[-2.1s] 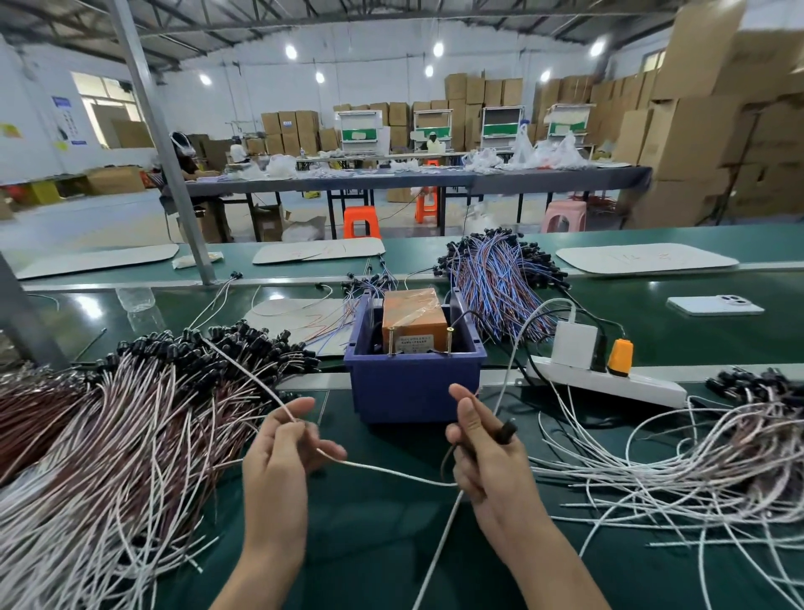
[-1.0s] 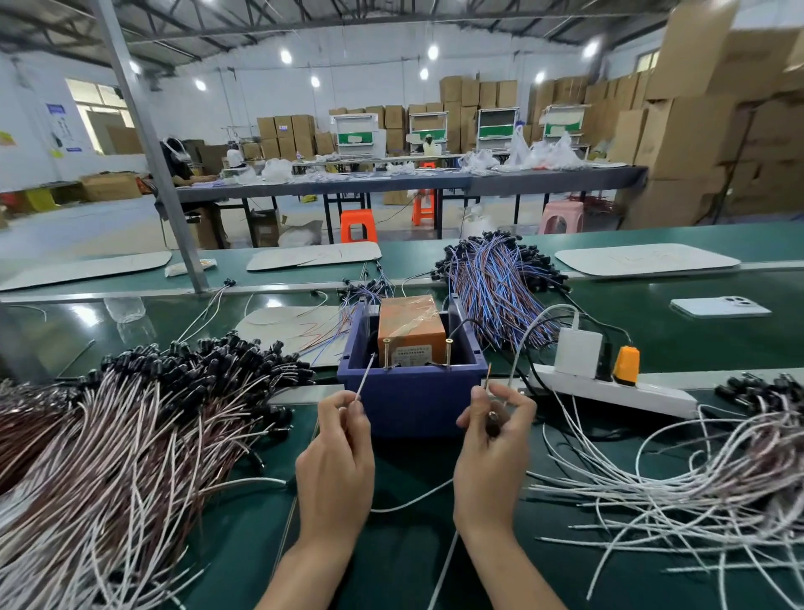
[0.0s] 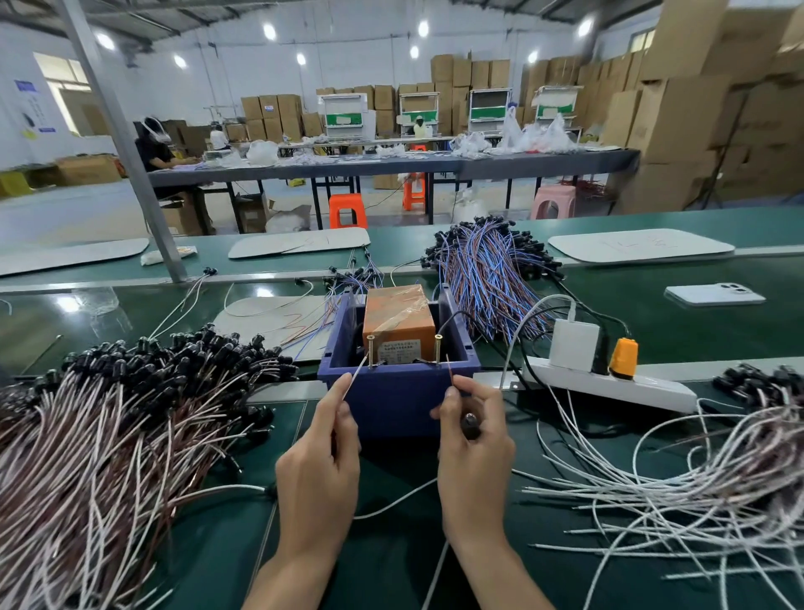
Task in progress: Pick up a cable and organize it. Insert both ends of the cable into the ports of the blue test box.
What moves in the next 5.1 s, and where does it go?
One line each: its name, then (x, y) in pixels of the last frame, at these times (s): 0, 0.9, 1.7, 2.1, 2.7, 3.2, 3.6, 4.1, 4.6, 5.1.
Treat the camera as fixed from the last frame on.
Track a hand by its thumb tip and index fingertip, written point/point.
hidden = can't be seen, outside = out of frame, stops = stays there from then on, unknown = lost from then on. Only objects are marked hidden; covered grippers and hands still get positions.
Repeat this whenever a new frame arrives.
white and brown cable with black bulb socket: (400, 501) (398, 501) (398, 502) (396, 502) (438, 527) (588, 515) (754, 395) hidden hidden hidden
white and brown cable with black bulb socket: (188, 496) (188, 496) (188, 496) (188, 496) (188, 496) (188, 496) (188, 496) (188, 496) (204, 507) (222, 519)
left hand: (346, 409)/(349, 377) (339, 410)/(346, 379) (340, 405)/(347, 384) (313, 400)/(322, 384) (401, 446)/(393, 387) (585, 538)/(585, 533) (755, 402)/(722, 416) (692, 426)/(679, 417) (263, 472)/(270, 441) (321, 470)/(325, 441)
right hand: (448, 391)/(447, 383) (445, 391)/(447, 383) (447, 392)/(437, 394) (454, 393)/(452, 386) (476, 420)/(458, 409) (707, 377)/(668, 380) (778, 378)/(793, 371) (717, 445)/(745, 383) (368, 470)/(347, 443) (386, 443)/(363, 437)

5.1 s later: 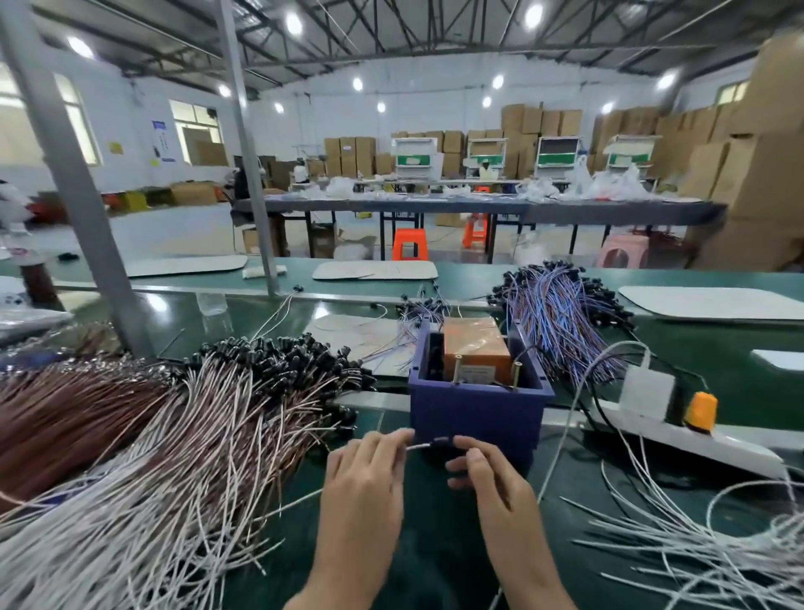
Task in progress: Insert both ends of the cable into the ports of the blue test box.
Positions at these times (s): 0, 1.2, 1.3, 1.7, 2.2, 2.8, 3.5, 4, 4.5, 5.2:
white and brown cable with black bulb socket: (320, 492) (462, 478) (464, 481) (445, 465) (478, 435) (448, 473) (458, 516) (466, 507) stops
left hand: (405, 465)/(411, 439) (449, 469)/(450, 471) (451, 471)/(454, 471) (429, 459)/(436, 451) (433, 439)/(448, 449) (336, 413)/(362, 407) (347, 417)/(358, 408) (405, 399)/(408, 410) (420, 397)/(423, 407) (426, 399)/(427, 408)
right hand: (466, 448)/(447, 440) (588, 424)/(576, 443) (572, 422)/(551, 438) (442, 466)/(441, 435) (487, 452)/(465, 449) (475, 460)/(458, 454) (540, 442)/(525, 418) (529, 428)/(526, 406) (530, 428)/(521, 409) (528, 430)/(518, 414)

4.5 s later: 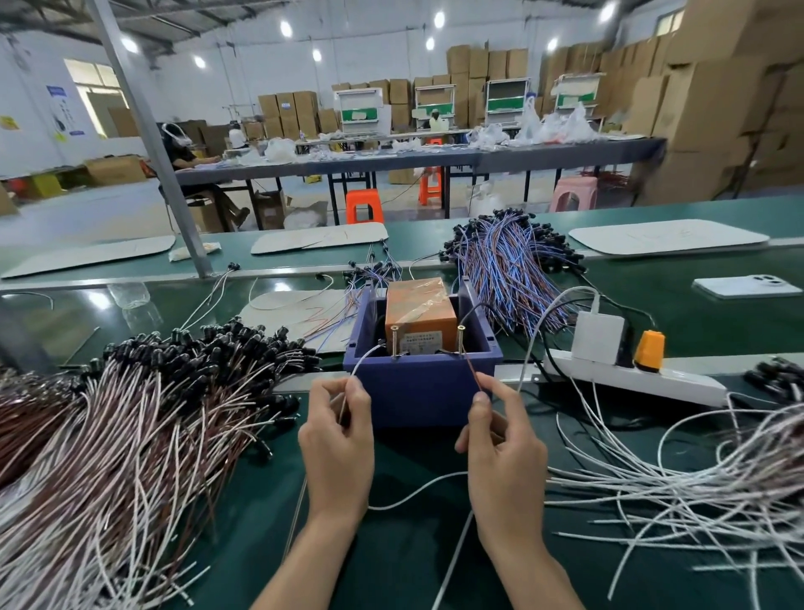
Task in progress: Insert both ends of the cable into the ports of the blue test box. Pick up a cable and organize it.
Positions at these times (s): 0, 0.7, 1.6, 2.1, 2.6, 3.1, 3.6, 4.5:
white and brown cable with black bulb socket: (421, 488) (423, 489) (438, 496) (560, 476) (685, 374) (796, 414) hidden hidden
left hand: (355, 380)/(361, 391) (363, 381)/(367, 390) (323, 410)/(292, 378) (553, 481)/(555, 473) (692, 384)/(677, 396) (783, 408)/(746, 439) (555, 433)/(556, 462) (298, 454)/(296, 445)
right hand: (478, 398)/(469, 377) (477, 400)/(466, 384) (507, 415)/(501, 389) (649, 361)/(632, 349) outside outside (602, 383)/(594, 351) (392, 434)/(367, 441)

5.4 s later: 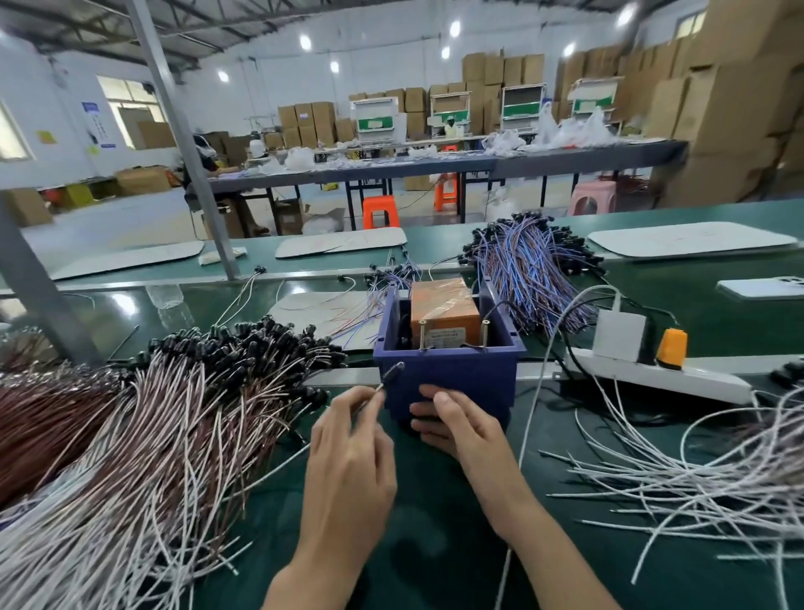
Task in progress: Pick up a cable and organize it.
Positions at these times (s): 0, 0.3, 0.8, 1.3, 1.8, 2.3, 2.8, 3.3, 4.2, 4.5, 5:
white and brown cable with black bulb socket: (299, 454) (365, 511) (461, 463) (437, 439) (423, 437) (419, 416) (409, 441) (414, 454) (454, 452) (455, 456) (464, 456)
left hand: (373, 427)/(377, 393) (462, 479)/(487, 439) (461, 458)/(461, 449) (419, 436)/(416, 431) (414, 438)/(418, 412) (369, 411)/(376, 400) (319, 405)/(338, 399) (328, 401)/(337, 375) (383, 381)/(388, 368) (383, 383)/(390, 364) (350, 376)/(363, 359)
right hand: (432, 393)/(415, 388) (453, 375)/(417, 383) (550, 364)/(530, 361) (492, 371)/(459, 364) (429, 412)/(405, 406) (420, 417)/(404, 416) (423, 410)/(408, 425) (435, 408)/(414, 410) (505, 376)/(506, 368) (498, 385)/(503, 369) (536, 389)/(540, 379)

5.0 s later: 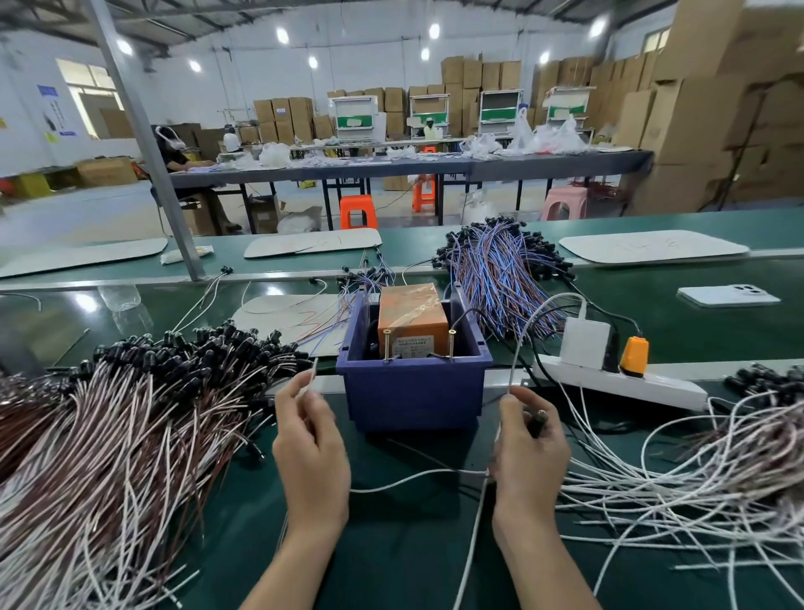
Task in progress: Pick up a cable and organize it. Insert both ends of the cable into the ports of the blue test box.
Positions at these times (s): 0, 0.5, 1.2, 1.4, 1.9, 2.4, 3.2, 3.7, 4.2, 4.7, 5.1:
white and brown cable with black bulb socket: (427, 472) (427, 452) (425, 477) (420, 493) (375, 496) (391, 484) (390, 487) (394, 492) (402, 492) (418, 475) (418, 466)
left hand: (310, 389)/(322, 372) (263, 403)/(264, 385) (249, 406)/(253, 387) (251, 404)/(254, 386) (254, 404)/(259, 387) (255, 403)/(259, 388) (244, 407)/(247, 388) (246, 405)/(248, 387) (305, 388)/(312, 377) (354, 390)/(359, 384) (363, 382)/(361, 370)
right hand: (502, 399)/(506, 389) (534, 393)/(541, 392) (528, 390)/(508, 376) (480, 391)/(472, 371) (350, 548)/(363, 518) (376, 539)/(381, 525) (403, 478)/(403, 457) (409, 465)/(415, 461) (423, 442)/(424, 448) (489, 377)/(478, 377) (474, 372)/(469, 373)

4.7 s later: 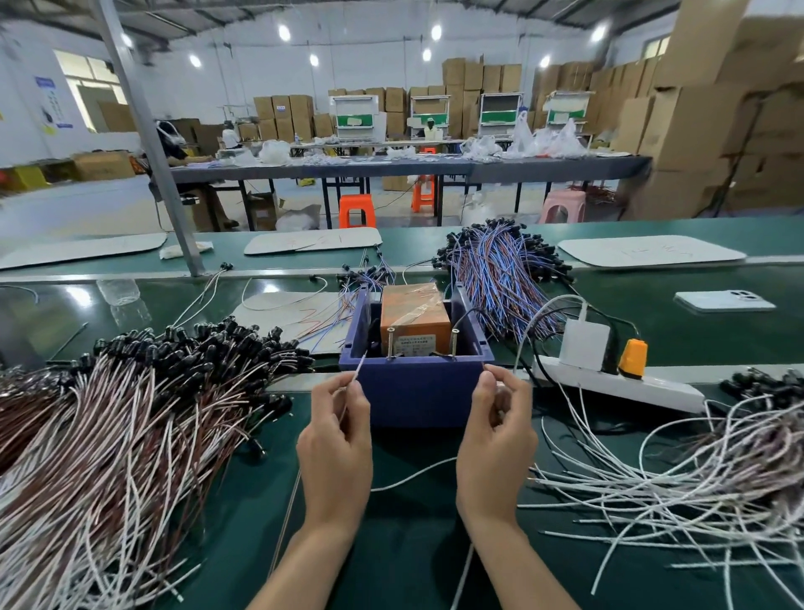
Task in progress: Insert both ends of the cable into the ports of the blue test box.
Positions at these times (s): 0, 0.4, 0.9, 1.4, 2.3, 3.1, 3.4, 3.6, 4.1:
left hand: (358, 386)/(363, 381) (367, 379)/(364, 367) (372, 382)/(373, 365) (377, 380)/(377, 364) (378, 383)/(379, 364) (378, 383)/(378, 364) (346, 374)/(350, 362) (333, 378)/(333, 363) (317, 394)/(285, 364)
right hand: (492, 376)/(481, 376) (477, 371)/(472, 372) (474, 374)/(470, 372) (470, 375)/(464, 372) (467, 376)/(461, 375) (466, 377)/(461, 374) (468, 378)/(461, 380) (471, 381)/(463, 383) (495, 407)/(480, 400)

